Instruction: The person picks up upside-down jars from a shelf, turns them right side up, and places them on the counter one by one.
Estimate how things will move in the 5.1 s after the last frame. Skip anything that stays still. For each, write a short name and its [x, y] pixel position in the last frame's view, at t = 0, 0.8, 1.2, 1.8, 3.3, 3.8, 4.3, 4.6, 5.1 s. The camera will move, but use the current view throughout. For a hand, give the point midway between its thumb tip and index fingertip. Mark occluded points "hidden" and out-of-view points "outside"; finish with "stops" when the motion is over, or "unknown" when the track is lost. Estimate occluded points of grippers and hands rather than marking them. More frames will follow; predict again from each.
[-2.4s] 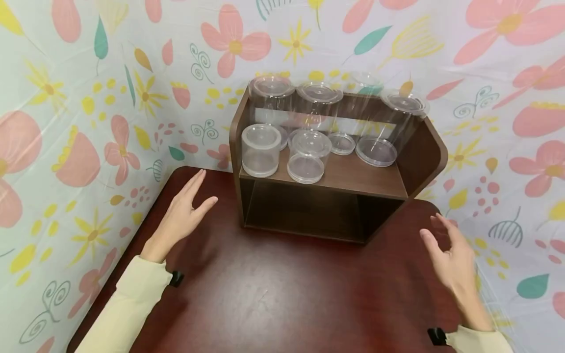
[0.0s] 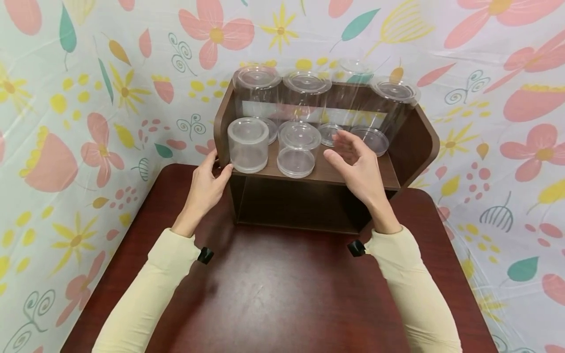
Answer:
small clear plastic jar: [298, 150] [298, 150] [298, 150] [297, 149] [353, 157] [375, 176] [372, 204] [365, 213] [352, 220]
left hand: [239, 157] [239, 157] [239, 157] [239, 157] [239, 157] [239, 157] [238, 157] [238, 158] [227, 168]
right hand: [340, 142] [315, 133] [310, 135] [310, 135] [381, 142] [411, 167] [409, 195] [398, 205] [384, 214]

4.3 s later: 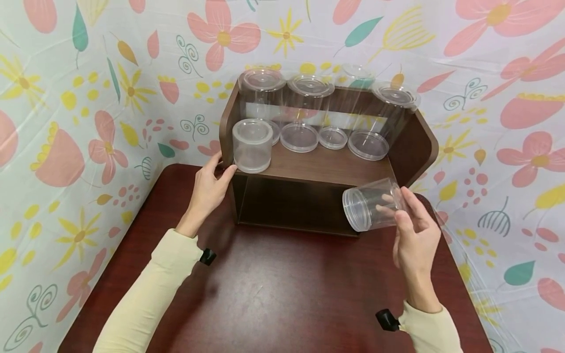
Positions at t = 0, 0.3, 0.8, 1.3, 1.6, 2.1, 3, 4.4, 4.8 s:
small clear plastic jar: [373, 205] [366, 214] [353, 221] [341, 224] [335, 225] [324, 228] [309, 234] [292, 220] [290, 213]
left hand: [242, 158] [241, 159] [231, 168] [252, 195] [273, 210] [299, 227] [309, 235] [291, 214] [291, 206]
right hand: [409, 197] [398, 207] [384, 216] [370, 219] [363, 220] [351, 224] [338, 229] [418, 190] [411, 182]

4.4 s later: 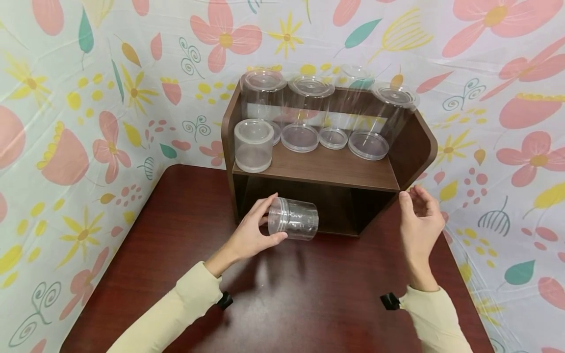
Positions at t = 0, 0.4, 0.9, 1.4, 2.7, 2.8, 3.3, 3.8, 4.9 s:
small clear plastic jar: [293, 219] [291, 212] [294, 218] [297, 224] [306, 239] stops
left hand: [292, 213] [292, 205] [299, 210] [304, 216] [317, 233] [318, 234] [317, 235] [319, 235] [307, 208]
right hand: [418, 190] [410, 181] [408, 184] stops

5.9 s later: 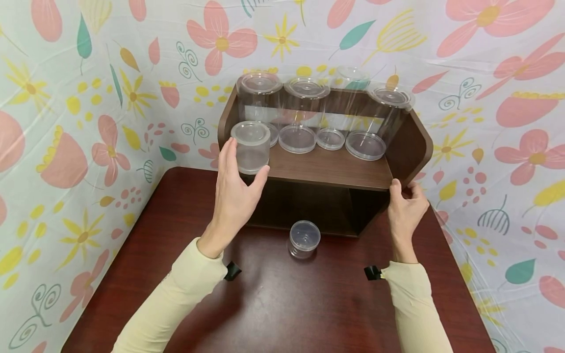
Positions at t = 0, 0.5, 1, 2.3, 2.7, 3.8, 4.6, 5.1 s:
small frosted plastic jar: [251, 147] [253, 147] [257, 146] [267, 152] [274, 161] [271, 197] [280, 218] [281, 219]
left hand: [260, 152] [263, 145] [264, 133] [278, 137] [282, 145] [270, 180] [277, 203] [279, 205]
right hand: [406, 184] [405, 184] [406, 185] [405, 184] [406, 185] [403, 182] [404, 185] [405, 198]

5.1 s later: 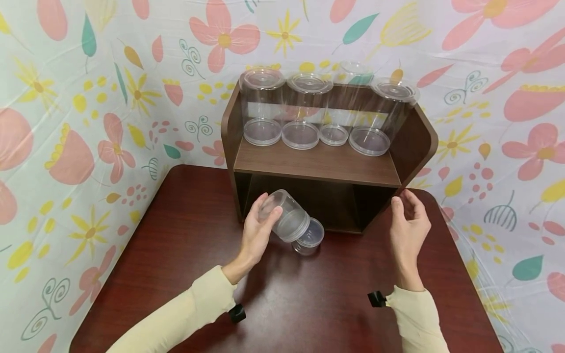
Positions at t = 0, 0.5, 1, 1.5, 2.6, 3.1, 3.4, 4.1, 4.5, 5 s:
small frosted plastic jar: [285, 216] [290, 215] [297, 220] [303, 222] [306, 224] [328, 219] [342, 215] [368, 212] [367, 215] [354, 228]
left hand: [282, 201] [284, 201] [289, 205] [293, 207] [288, 208] [265, 193] [250, 183] [235, 154] [243, 150] [244, 152]
right hand: [410, 194] [375, 213] [337, 225] [323, 231] [328, 227] [351, 220] [364, 215] [389, 207] [385, 211] [368, 222]

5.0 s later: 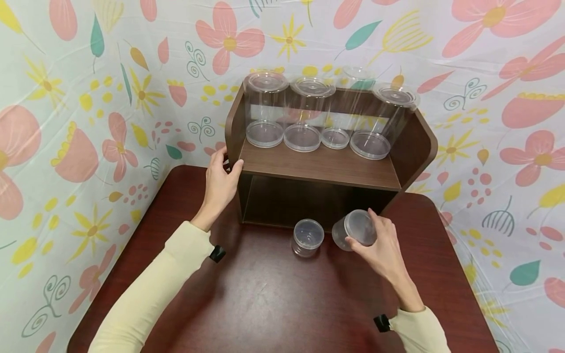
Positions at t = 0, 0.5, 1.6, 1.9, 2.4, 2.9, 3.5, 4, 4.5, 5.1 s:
small frosted plastic jar: [354, 230] [344, 237] [336, 241] stops
right hand: [368, 225] [357, 231] [346, 236] [345, 236] [346, 234] [365, 216] [397, 170] [406, 126] [403, 109] [403, 90]

